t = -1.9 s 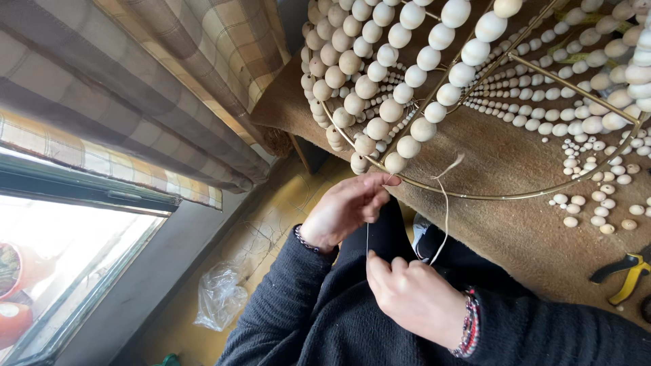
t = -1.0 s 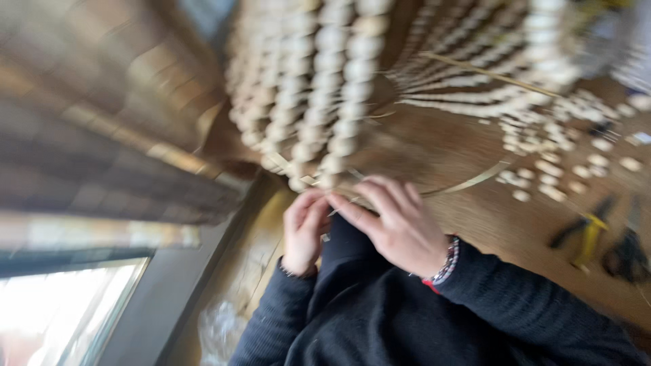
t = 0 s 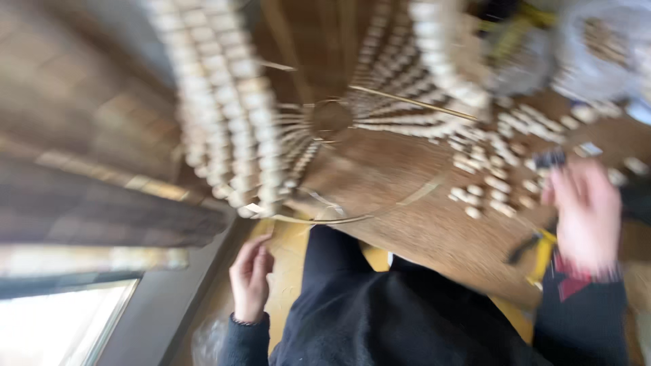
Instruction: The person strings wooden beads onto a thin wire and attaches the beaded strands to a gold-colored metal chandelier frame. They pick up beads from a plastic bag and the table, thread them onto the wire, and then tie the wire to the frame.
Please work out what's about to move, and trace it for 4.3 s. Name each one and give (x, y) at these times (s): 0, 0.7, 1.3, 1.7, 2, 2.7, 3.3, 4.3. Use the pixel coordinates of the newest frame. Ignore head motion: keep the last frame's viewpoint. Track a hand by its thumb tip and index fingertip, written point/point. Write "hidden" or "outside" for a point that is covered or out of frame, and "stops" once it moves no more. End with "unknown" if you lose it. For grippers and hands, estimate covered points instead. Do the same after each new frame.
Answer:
thin beige string with needle: (284, 241) (259, 252) (260, 253) (263, 252) (263, 255) (318, 278) (404, 272) (419, 197)
small black binder clip: (550, 160) (285, 220) (280, 219) (278, 222) (282, 224) (275, 228) (275, 228) hidden
left hand: (263, 249)/(270, 235) (242, 285)/(251, 279) (242, 283)/(254, 281) (245, 284)/(255, 283) (246, 284)/(257, 285) (259, 276)/(260, 279) (465, 259)/(471, 243) (415, 203)/(411, 200)
right hand: (555, 170)/(553, 182) (284, 222)/(289, 214) (276, 223)/(286, 210) (271, 226)/(283, 211) (275, 236)/(288, 209) (404, 279)/(402, 279) (478, 259)/(478, 253) outside

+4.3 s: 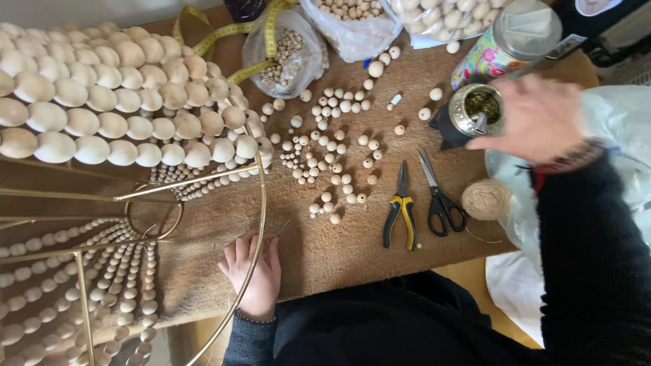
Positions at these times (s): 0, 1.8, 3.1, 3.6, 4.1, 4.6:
thin beige string with needle: (277, 232) (232, 284) hidden hidden hidden hidden
clear plastic bag of large wooden beads: (446, 18) (446, 18) outside outside outside (473, 2)
left hand: (276, 240)/(270, 240) (278, 231)/(269, 226) outside outside outside outside

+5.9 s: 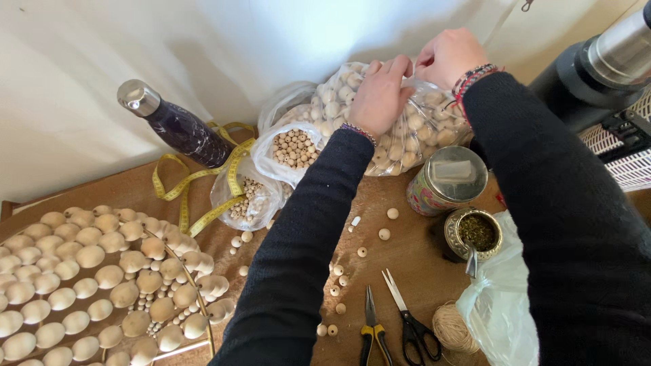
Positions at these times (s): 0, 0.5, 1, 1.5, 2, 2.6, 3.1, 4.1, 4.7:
clear plastic bag of large wooden beads: (409, 124) (403, 124) (409, 114) (404, 112) (403, 106) (398, 104) (404, 107) (399, 115) (399, 115)
handful of large wooden beads: hidden hidden hidden hidden hidden hidden hidden (391, 98) (363, 141)
left hand: (412, 89)/(406, 79) (409, 88)/(403, 83) (390, 65)/(391, 58) (381, 78)/(396, 74) (357, 47)/(358, 47) (369, 58)/(366, 46) (393, 87)/(389, 110) (383, 71)/(367, 65) unknown
right hand: (426, 68)/(424, 73) (414, 67)/(415, 72) (460, 32)/(449, 36) (411, 97)/(424, 96) (450, 104)/(455, 107) (461, 109)/(461, 118) (456, 125)/(448, 125) (393, 68)/(407, 75) (379, 67)/(383, 85)

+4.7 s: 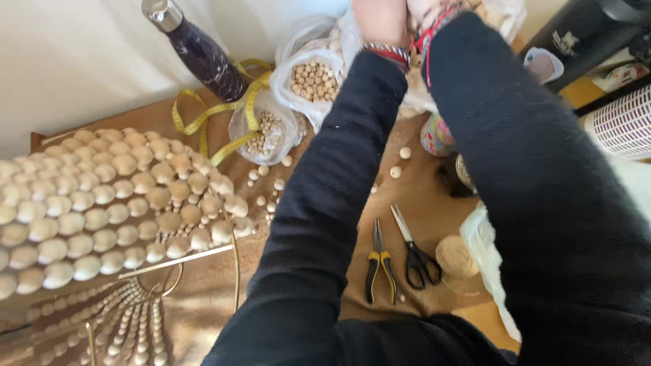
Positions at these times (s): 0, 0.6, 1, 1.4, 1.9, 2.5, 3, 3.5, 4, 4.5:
thin beige string with needle: hidden (242, 307) (242, 307) (242, 307) (242, 307) (242, 307) (242, 307) outside (261, 321) outside
handful of large wooden beads: (380, 91) (346, 138) (359, 141) (363, 157) (367, 163) (365, 182) (350, 205) stops
right hand: (403, 6)/(404, 31) (348, 132)/(351, 134) (363, 139)/(363, 135) (377, 131)/(408, 114) (374, 130)/(402, 123) (369, 134)/(376, 128) (341, 143)/(336, 141) (346, 295)/(338, 294) (363, 258)/(355, 247) (324, 309)/(307, 290)

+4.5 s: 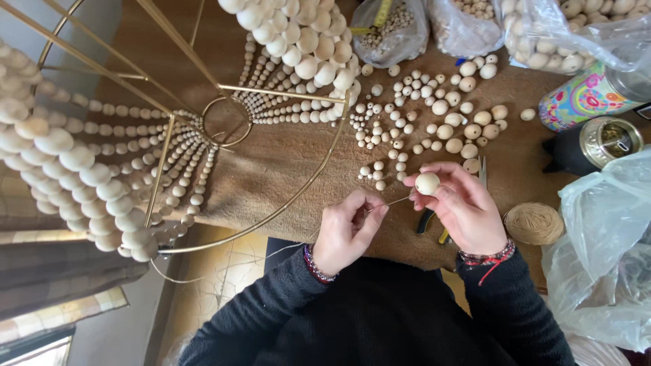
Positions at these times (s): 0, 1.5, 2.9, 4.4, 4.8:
thin beige string with needle: (290, 247) (277, 226) (358, 184) (264, 218) (364, 178)
round wooden bead: (427, 183) (289, 219) (296, 218) (281, 204) (283, 217)
round wooden bead: hidden (423, 145) hidden (296, 199) (295, 207)
round wooden bead: hidden hidden hidden (370, 172) (338, 184)
left hand: (382, 210)/(380, 214) (347, 183)/(360, 193) (353, 183)/(360, 191) (358, 179)/(364, 181) (359, 187)/(365, 164)
right hand: (437, 191)/(424, 171) (415, 161)/(421, 130) (378, 175)/(378, 172) (380, 169)/(375, 162) (374, 162)/(376, 164)

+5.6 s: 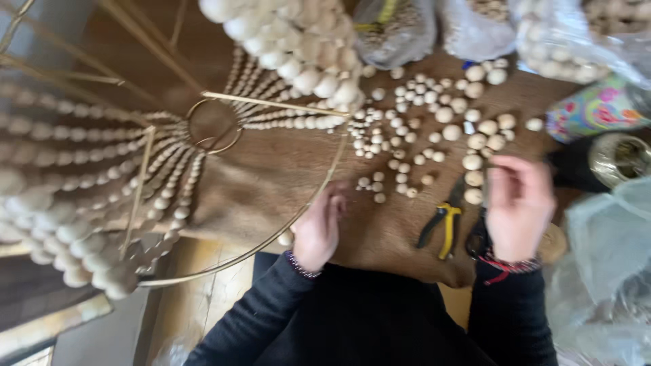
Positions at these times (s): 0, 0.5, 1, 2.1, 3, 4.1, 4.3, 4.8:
thin beige string with needle: (364, 187) (361, 181) (356, 182) (373, 190) (363, 193) (359, 186) (364, 185) (370, 174)
round wooden bead: (285, 238) (278, 207) (282, 225) (284, 228) (286, 229) (281, 223) (282, 223) (273, 214)
round wooden bead: (291, 212) (293, 200) (296, 211) (298, 223) (301, 222) (296, 218) (298, 220) (290, 207)
round wooden bead: hidden hidden hidden (394, 177) (376, 191) hidden hidden (313, 196)
pair of round wooden beads: hidden (501, 70) (501, 70) (501, 70) (501, 70) (487, 68) (487, 76) (402, 164)
left hand: (334, 198)/(344, 188) (354, 179)/(367, 176) (351, 189)/(356, 189) (367, 195)/(369, 201) (374, 202)/(372, 192) (351, 192)/(361, 194) (353, 191)/(363, 194) (363, 182)/(375, 189)
right hand: (498, 168)/(496, 160) (532, 143)/(533, 130) (476, 113)/(478, 108) (393, 186)/(391, 165) (380, 190)/(377, 181) (489, 75)/(486, 61) (485, 77)/(483, 66) (408, 161)/(396, 144)

